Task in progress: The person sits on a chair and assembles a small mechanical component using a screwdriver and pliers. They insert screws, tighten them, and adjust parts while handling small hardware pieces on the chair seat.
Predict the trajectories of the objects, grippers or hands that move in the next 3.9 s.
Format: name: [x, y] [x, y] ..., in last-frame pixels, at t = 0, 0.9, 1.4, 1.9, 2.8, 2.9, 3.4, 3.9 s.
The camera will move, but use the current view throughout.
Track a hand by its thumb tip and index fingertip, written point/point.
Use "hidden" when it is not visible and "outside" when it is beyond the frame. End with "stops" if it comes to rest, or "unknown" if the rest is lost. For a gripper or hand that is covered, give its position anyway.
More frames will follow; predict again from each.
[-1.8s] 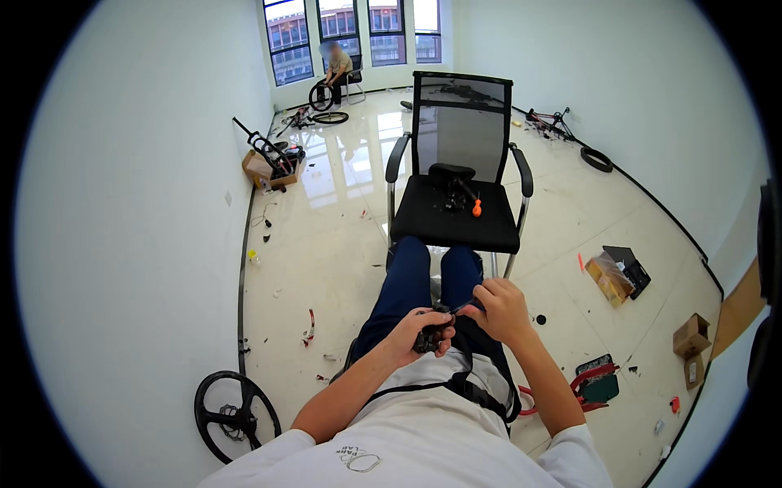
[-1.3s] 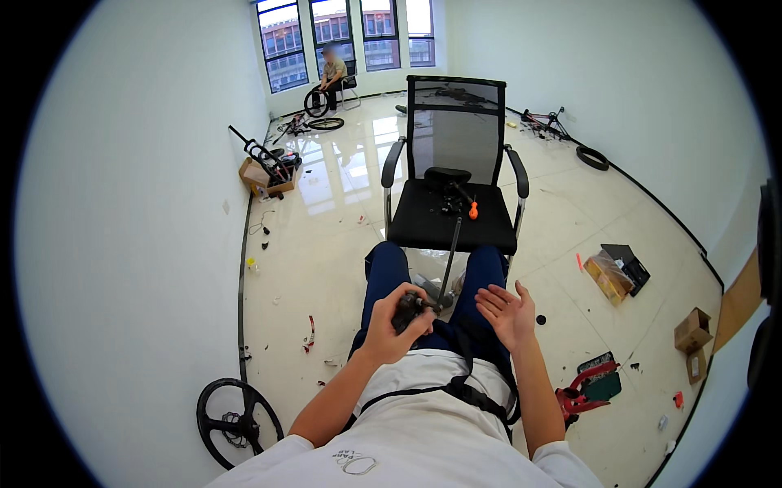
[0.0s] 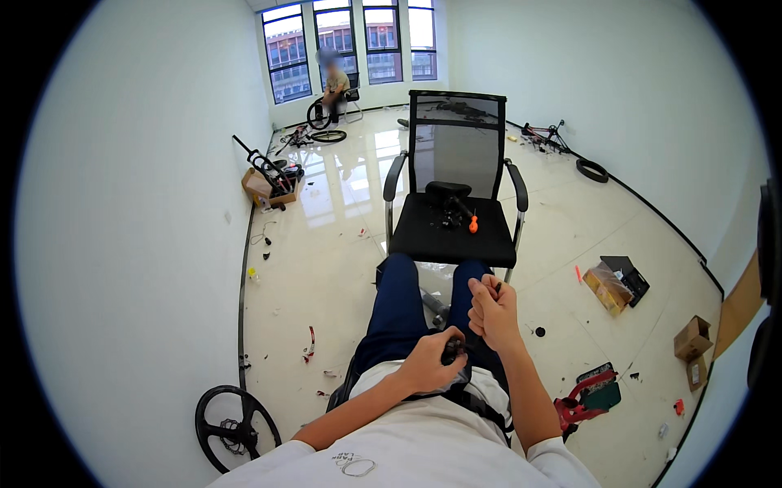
long black hex key: [487, 307] [476, 304] [480, 301] [466, 309] [476, 314] [477, 315] hidden hidden
left hand: [464, 355]/[462, 344] [458, 349]/[454, 340] [379, 278]/[313, 240] [451, 349]/[441, 336] [458, 349]/[458, 344] [460, 355]/[458, 349] [462, 367]/[456, 350] [461, 355]/[460, 345]
right hand: [473, 282]/[494, 299] [455, 296]/[473, 308] [459, 298]/[472, 308] [447, 306]/[458, 316] [459, 305]/[468, 311] stops

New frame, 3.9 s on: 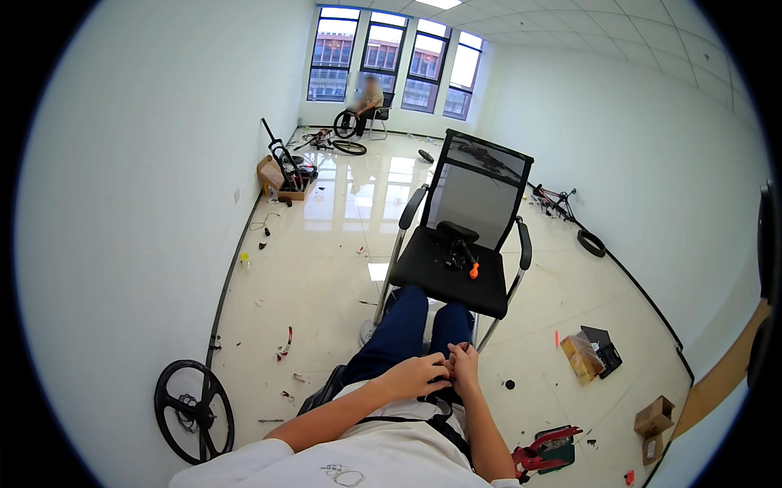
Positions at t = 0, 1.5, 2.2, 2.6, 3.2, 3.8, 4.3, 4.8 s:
black bicycle brake caliper: hidden hidden [425, 376] [432, 365] [430, 347] [434, 362] [435, 357] [448, 349]
long black hex key: hidden [457, 350] [457, 351] [457, 352] [464, 345] [472, 337] [472, 340] [473, 344]
left hand: [446, 388]/[447, 379] [443, 388]/[449, 375] [430, 379]/[431, 368] [431, 370]/[433, 356] [437, 358]/[437, 351] [428, 358]/[436, 339] [430, 354]/[439, 334] [444, 351]/[448, 331]
right hand: [450, 345]/[459, 352] [442, 345]/[450, 351] [461, 343]/[469, 353] [448, 351]/[446, 355] [548, 337]/[542, 334] [480, 336]/[469, 341] [452, 354]/[443, 359] [466, 349]/[461, 349]

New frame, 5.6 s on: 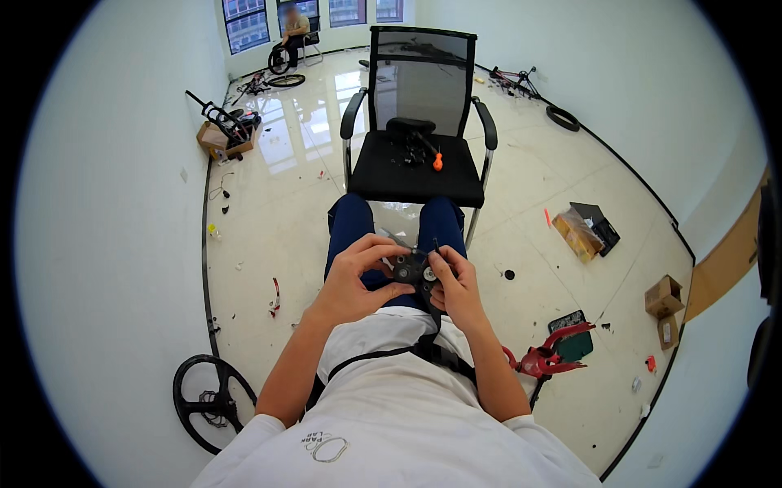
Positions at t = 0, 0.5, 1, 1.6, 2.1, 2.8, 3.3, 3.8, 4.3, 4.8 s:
black bicycle brake caliper: [414, 270] [410, 258] [387, 264] [396, 280] [400, 283] [402, 280] [395, 279] [394, 274] [394, 276] [390, 282]
long black hex key: [436, 251] [435, 246] [462, 236] [439, 226] [439, 227] [435, 243] [438, 248] [422, 237] [427, 244] [422, 265]
left hand: [408, 288]/[408, 254] [414, 268]/[410, 239] [384, 254]/[398, 236] [382, 247]/[409, 261] [385, 249]/[414, 257] [394, 254]/[410, 257] [400, 258]/[409, 261] [394, 251]/[405, 269] [392, 253]/[403, 261] [385, 266]/[399, 268]
right hand: [433, 256]/[430, 267] [434, 251]/[428, 259] [469, 218]/[462, 242] [442, 198]/[435, 218] [449, 199]/[442, 225] [443, 212]/[439, 227] [445, 214]/[438, 233] [424, 202]/[431, 237] [440, 206]/[436, 234] [435, 217]/[436, 243]

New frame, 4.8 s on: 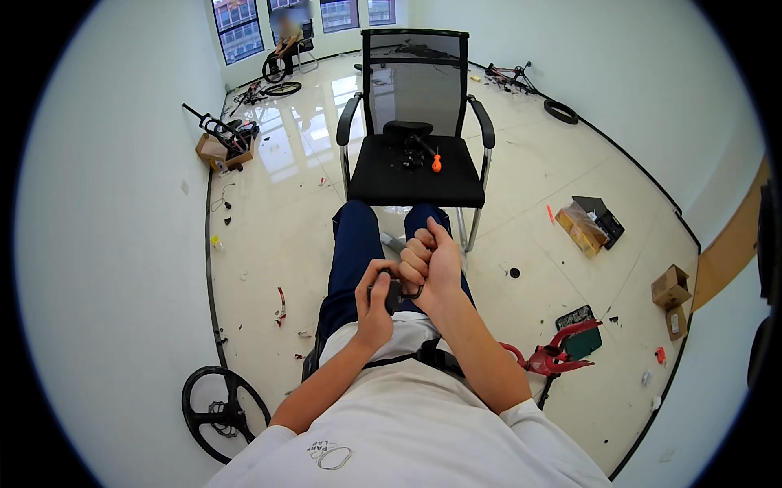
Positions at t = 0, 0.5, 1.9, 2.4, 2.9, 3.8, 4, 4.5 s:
black bicycle brake caliper: [390, 290] [390, 292] [402, 288] [418, 285] [393, 290] [394, 293] [396, 291] [400, 298]
long black hex key: [422, 271] [421, 263] hidden hidden [414, 270] [412, 286] [417, 284] [433, 272]
left hand: [384, 274]/[399, 276] [379, 266]/[399, 275] [398, 265]/[410, 279] [417, 271]/[421, 293] [395, 268]/[404, 287] [394, 285]/[406, 291] [394, 275]/[407, 289] [397, 273]/[410, 289]
right hand: [432, 221]/[434, 248] [432, 212]/[432, 248] [429, 223]/[429, 251] [441, 243]/[435, 264] [420, 252]/[426, 251] [408, 289]/[423, 287] [412, 289]/[427, 278] [441, 245]/[442, 260]

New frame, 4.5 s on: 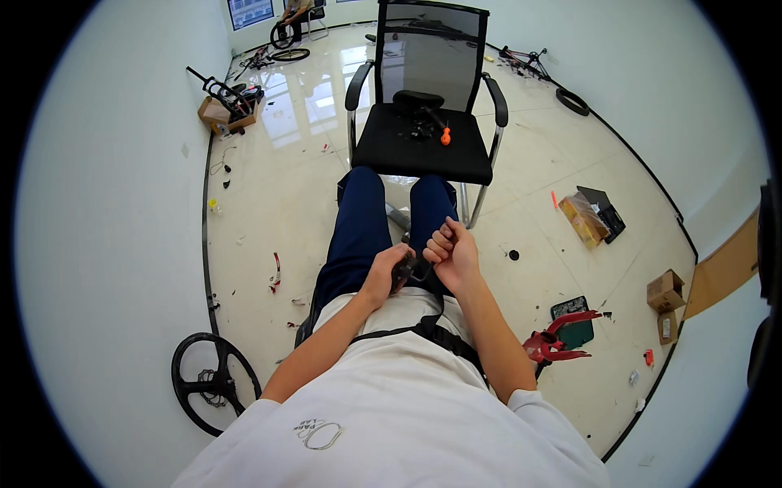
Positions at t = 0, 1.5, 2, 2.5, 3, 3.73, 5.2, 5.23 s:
black bicycle brake caliper: [402, 270] [389, 263] [394, 261] [361, 245] [364, 242] [366, 252] stops
long black hex key: [437, 245] [414, 225] [434, 218] [456, 214] [450, 262] [436, 265] [424, 269] [423, 269]
left hand: [400, 243]/[413, 261] [399, 257]/[402, 243] [402, 269]/[407, 245] [346, 244]/[361, 228] [349, 243]/[360, 222] [366, 266]/[372, 235] stops
right hand: [447, 218]/[448, 233] [409, 251]/[409, 257] [417, 257]/[418, 259] [438, 257]/[438, 257] [448, 264]/[444, 258] [456, 269]/[455, 261] [437, 274]/[436, 269] [437, 275]/[436, 270]

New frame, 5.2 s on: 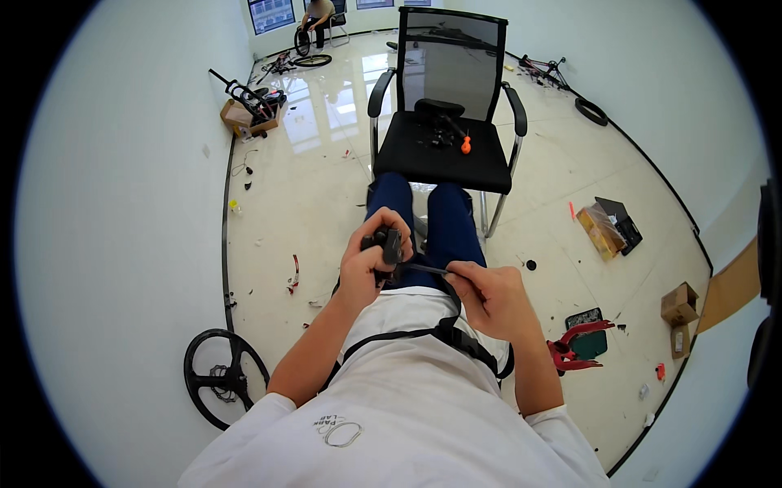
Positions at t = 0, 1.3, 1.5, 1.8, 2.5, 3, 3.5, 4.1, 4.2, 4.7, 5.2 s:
black bicycle brake caliper: [386, 253] [369, 274] [374, 273] [382, 276] [387, 278] [387, 275] [388, 272] [403, 276] [400, 270] [388, 265] [398, 263]
long black hex key: [440, 271] [458, 293] [471, 273] [471, 238] [472, 292] [468, 293] [454, 294] [446, 281] [444, 278] [459, 275] [453, 276]
left hand: [384, 266]/[393, 242] [351, 259]/[374, 251] [357, 249]/[377, 251] [373, 236]/[387, 250] [364, 255]/[392, 251] [368, 253]/[392, 252] [373, 269]/[399, 252] [393, 294]/[402, 263] [391, 284]/[402, 257] [374, 237]/[391, 247] [404, 244]/[409, 250]
right hand: [453, 277]/[452, 272] [477, 298]/[480, 289] [492, 276]/[489, 274] [497, 262]/[489, 265] [497, 298]/[497, 285] [490, 297]/[488, 290] [480, 302]/[474, 294] [465, 276]/[456, 296] [462, 276]/[453, 295] [484, 288]/[479, 281] [475, 286]/[467, 285]

